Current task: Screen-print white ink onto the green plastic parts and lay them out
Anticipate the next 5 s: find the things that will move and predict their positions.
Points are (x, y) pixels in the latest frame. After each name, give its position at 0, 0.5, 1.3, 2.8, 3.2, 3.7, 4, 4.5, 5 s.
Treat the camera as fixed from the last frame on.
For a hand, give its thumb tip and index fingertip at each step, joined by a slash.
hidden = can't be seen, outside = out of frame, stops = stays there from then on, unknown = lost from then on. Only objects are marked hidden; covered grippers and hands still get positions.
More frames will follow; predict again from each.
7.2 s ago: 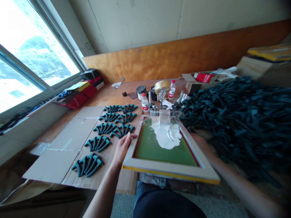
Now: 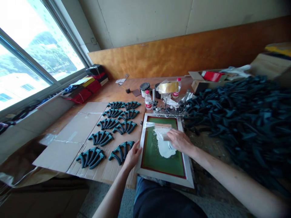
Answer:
screen-printing frame with green mesh: (164, 148) (164, 148) (172, 105) (175, 101) (175, 101) (175, 101) (173, 102) (164, 148) (164, 148)
small squeegee: (165, 137) (168, 154) hidden hidden hidden hidden hidden (168, 128) (173, 149)
green plastic handle: (126, 149) (126, 149) hidden (125, 148) (127, 140) stops
green plastic handle: (121, 152) (121, 152) hidden (120, 150) (122, 139) stops
green plastic handle: (115, 157) (115, 157) hidden (114, 155) (116, 140) stops
green plastic handle: hidden hidden (168, 146) (109, 162) (110, 144) stops
left hand: (140, 148)/(139, 141) (140, 148)/(139, 142) (128, 104)/(137, 106) (130, 155)/(124, 152) (127, 148)/(124, 142) (130, 110)/(133, 110) (126, 101)/(134, 115) (141, 148)/(138, 140) (141, 148)/(140, 143)
right hand: (171, 139)/(169, 140) (175, 151)/(168, 151) (178, 142)/(182, 143) unknown

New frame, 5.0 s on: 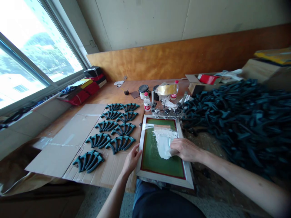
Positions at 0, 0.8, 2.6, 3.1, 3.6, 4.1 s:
screen-printing frame with green mesh: (163, 149) (171, 118) (166, 148) (163, 149) (163, 149) (171, 123)
small squeegee: (173, 150) (169, 106) (169, 106) (168, 150) (170, 153) (168, 109)
left hand: (141, 150)/(139, 145) (127, 112)/(136, 113) (134, 137)/(137, 137) (140, 148)/(139, 144) (141, 148)/(139, 144) (130, 114)/(137, 115)

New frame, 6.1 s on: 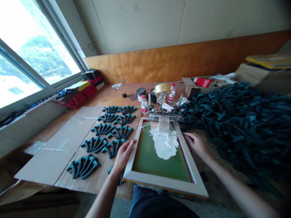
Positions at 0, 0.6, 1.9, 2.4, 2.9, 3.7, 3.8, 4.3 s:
screen-printing frame with green mesh: (162, 153) (163, 106) (163, 106) (163, 106) (163, 106) (162, 149) (161, 154) (169, 105)
small squeegee: (164, 125) (168, 158) hidden hidden hidden (166, 125) (166, 125) (166, 159)
green plastic handle: hidden hidden (164, 143) (140, 158) (111, 174) stops
green plastic handle: hidden hidden hidden (236, 155) (218, 151) hidden hidden hidden
left hand: (133, 142)/(136, 140) (138, 151)/(136, 146) (150, 140)/(155, 144) unknown
right hand: (183, 137)/(179, 134) (171, 156)/(171, 160) (168, 149)/(169, 150) (235, 156)/(228, 156) (216, 149)/(214, 147) (184, 137)/(179, 134) (179, 133)/(177, 127) (172, 156)/(170, 160)

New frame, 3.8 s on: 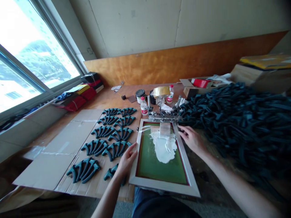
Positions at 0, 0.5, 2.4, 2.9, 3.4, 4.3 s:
screen-printing frame with green mesh: (161, 154) (167, 106) (167, 106) (167, 106) (164, 147) (160, 154)
small squeegee: (165, 129) (166, 159) hidden hidden (163, 121) (164, 158)
left hand: (137, 149)/(136, 144) (139, 153)/(137, 148) (106, 180)/(110, 189) (121, 136)/(124, 138) (129, 138)/(134, 137) (138, 154)/(135, 149)
right hand: (179, 134)/(176, 128) (172, 156)/(170, 160) unknown

